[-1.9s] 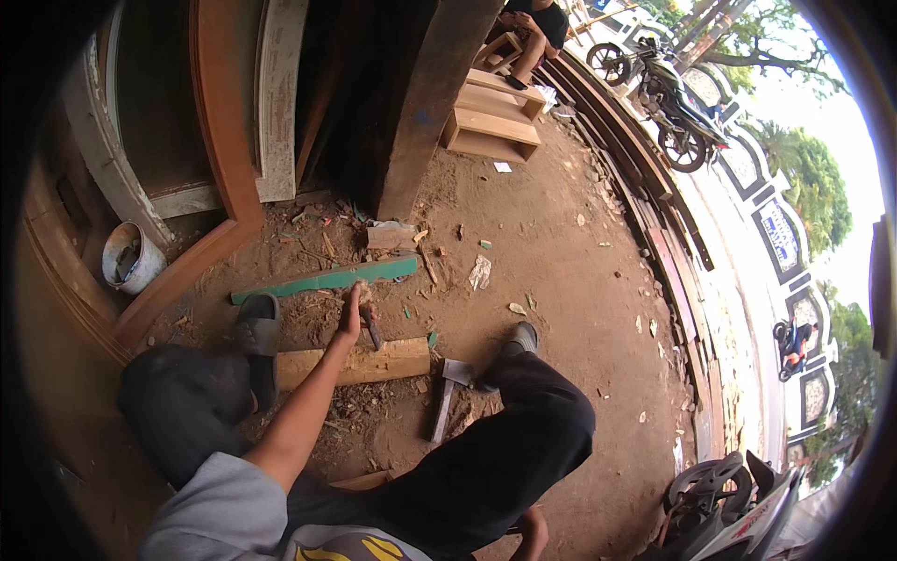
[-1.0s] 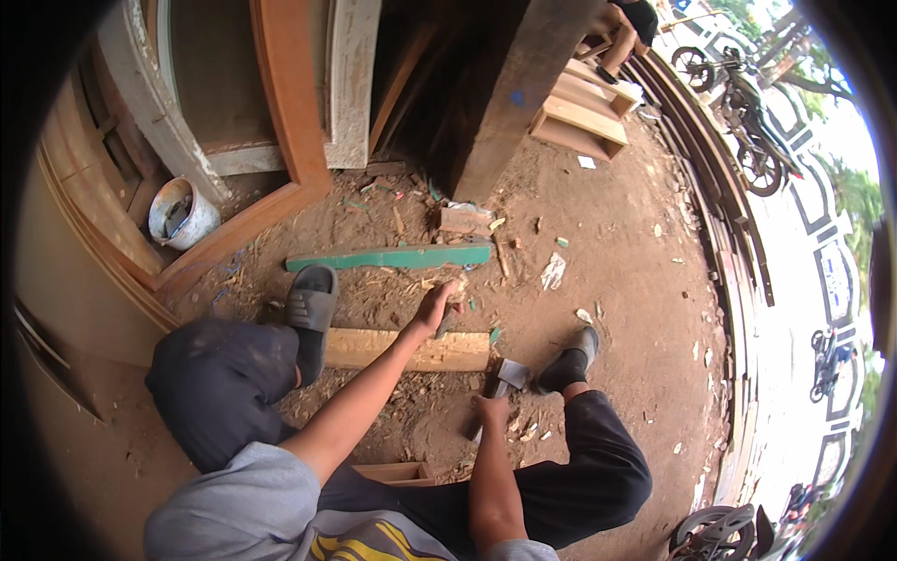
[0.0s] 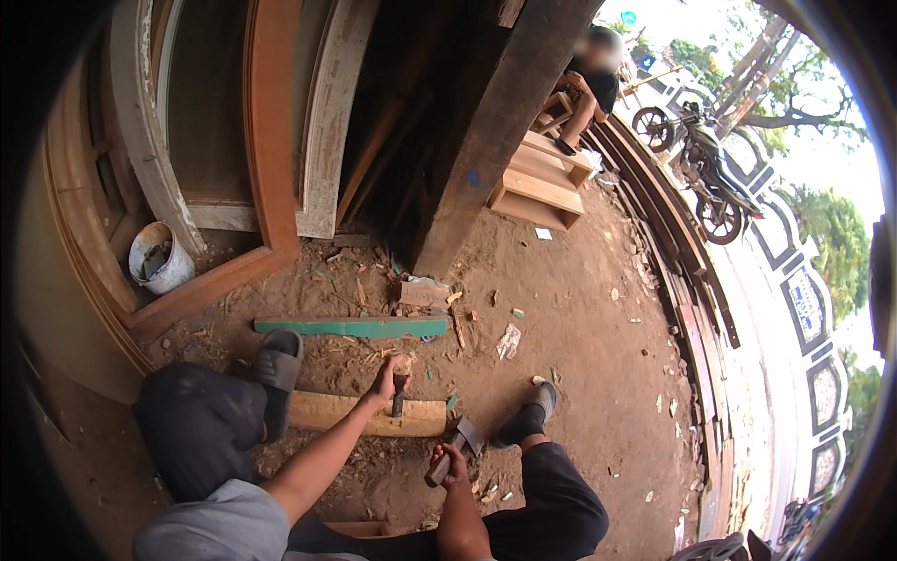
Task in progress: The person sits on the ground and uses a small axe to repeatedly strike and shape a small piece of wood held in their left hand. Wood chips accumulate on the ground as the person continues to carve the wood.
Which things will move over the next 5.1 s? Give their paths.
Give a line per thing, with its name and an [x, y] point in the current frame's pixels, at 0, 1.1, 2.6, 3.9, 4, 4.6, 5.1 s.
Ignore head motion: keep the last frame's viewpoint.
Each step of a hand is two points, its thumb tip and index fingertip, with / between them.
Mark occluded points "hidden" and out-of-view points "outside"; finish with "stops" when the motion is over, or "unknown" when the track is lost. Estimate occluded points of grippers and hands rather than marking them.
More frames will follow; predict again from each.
small axe: [454, 446] [436, 427] [432, 413] [442, 417] [453, 403] [427, 428] [441, 409]
left hand: [398, 355]/[407, 374] [416, 365]/[418, 379] [409, 360]/[413, 375] [408, 361]/[411, 376] [407, 362]/[409, 378] [410, 366]/[412, 380] [422, 362]/[422, 358]
right hand: [445, 444]/[442, 447] [421, 442]/[428, 448] [422, 429]/[428, 433] [427, 430]/[430, 437] [434, 417]/[437, 424] [410, 440]/[413, 447] [424, 443]/[428, 437]

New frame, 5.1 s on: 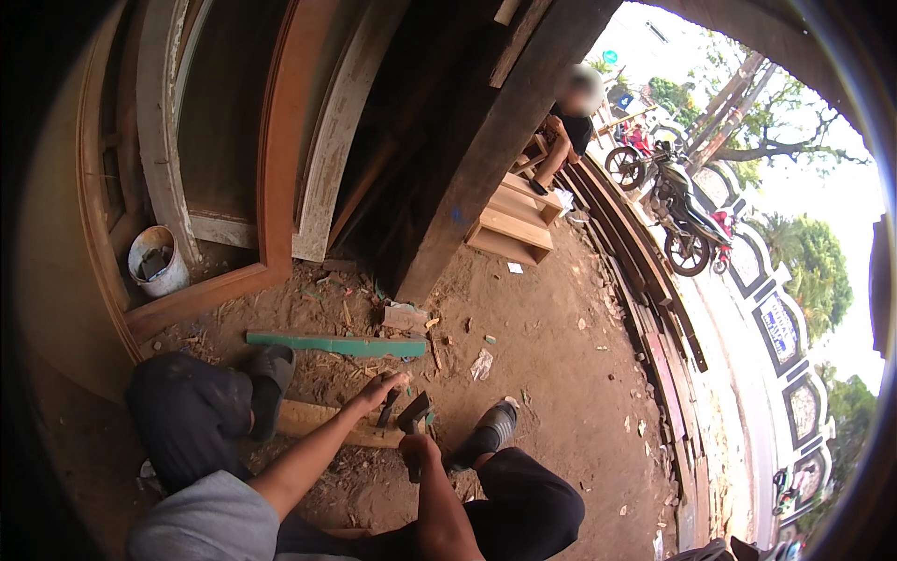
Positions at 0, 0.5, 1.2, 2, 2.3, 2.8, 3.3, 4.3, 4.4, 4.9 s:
chisel with worn wooden handle: [392, 396] [382, 397] [391, 372] [379, 377] [381, 381] [366, 384] [372, 386] [386, 393] stops
left hand: [401, 375]/[399, 373] [386, 373]/[393, 383] [388, 342]/[395, 347] [396, 367]/[386, 383] [397, 381]/[387, 388] [378, 381]/[370, 384] [391, 377]/[388, 384] [407, 385]/[400, 392] [398, 385]/[390, 392] [403, 389]/[397, 387]

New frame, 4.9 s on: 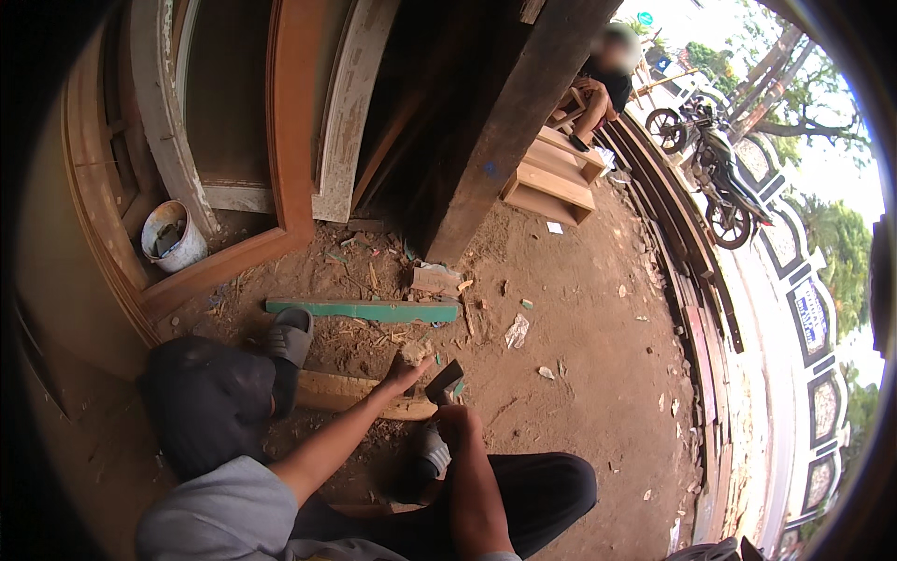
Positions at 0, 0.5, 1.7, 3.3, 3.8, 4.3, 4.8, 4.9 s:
small axe: [446, 394] [443, 396] [445, 396] [446, 396] [448, 399] [464, 370] [430, 359] [435, 351]
left hand: [435, 360]/[430, 356] [431, 361]/[426, 354] [440, 355]/[434, 351] [444, 348]/[435, 349] [444, 359]/[438, 358] [440, 357]/[436, 354] [425, 365]/[417, 357] [420, 364]/[409, 355]
right hand: [436, 422]/[431, 418] [434, 423]/[428, 419] [435, 427]/[428, 421] [435, 425]/[429, 421] [436, 424]/[432, 421] [449, 381]/[455, 393] [417, 377]/[435, 382] [421, 374]/[442, 377]

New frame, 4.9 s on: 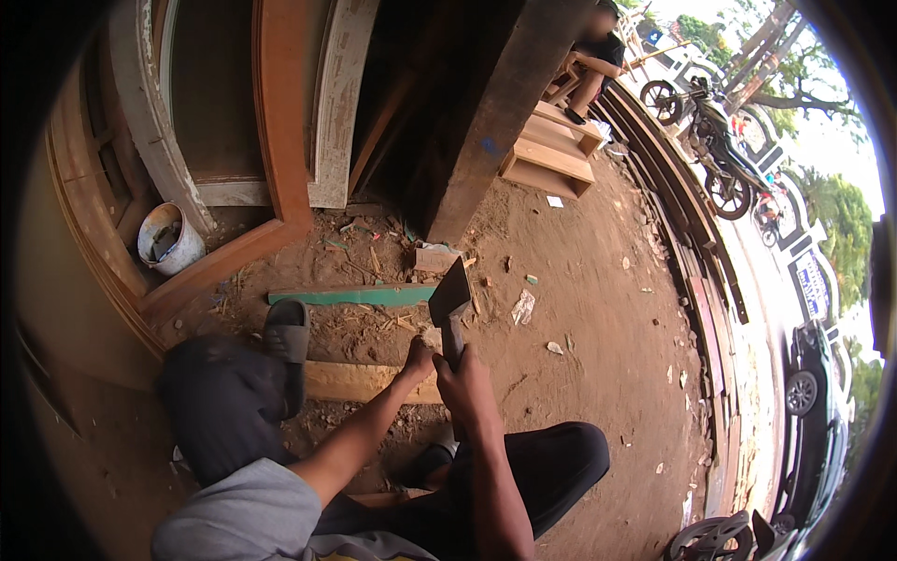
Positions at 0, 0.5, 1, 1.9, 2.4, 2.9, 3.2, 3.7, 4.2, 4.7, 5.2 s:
small axe: [453, 334] [463, 331] [441, 351] [465, 341] [477, 368] [469, 393] stops
chisel with worn wooden handle: [429, 345] [430, 346] [444, 347] [435, 351] [430, 354] [412, 372] [414, 402] [412, 397] [410, 390] stops
left hand: [435, 349]/[423, 340] [441, 345]/[438, 344] [435, 359]/[437, 360] [453, 360]/[449, 368] [452, 354]/[449, 348] [430, 378]/[419, 374] [412, 413]/[423, 382] [414, 403]/[422, 380] [411, 395]/[421, 375] [416, 393]/[422, 377] [418, 393]/[424, 380]
right hand: [439, 358]/[460, 360] [449, 356]/[467, 360] [432, 371]/[443, 373] [453, 361]/[458, 373] [458, 374]/[461, 378] [447, 405]/[450, 409] stops

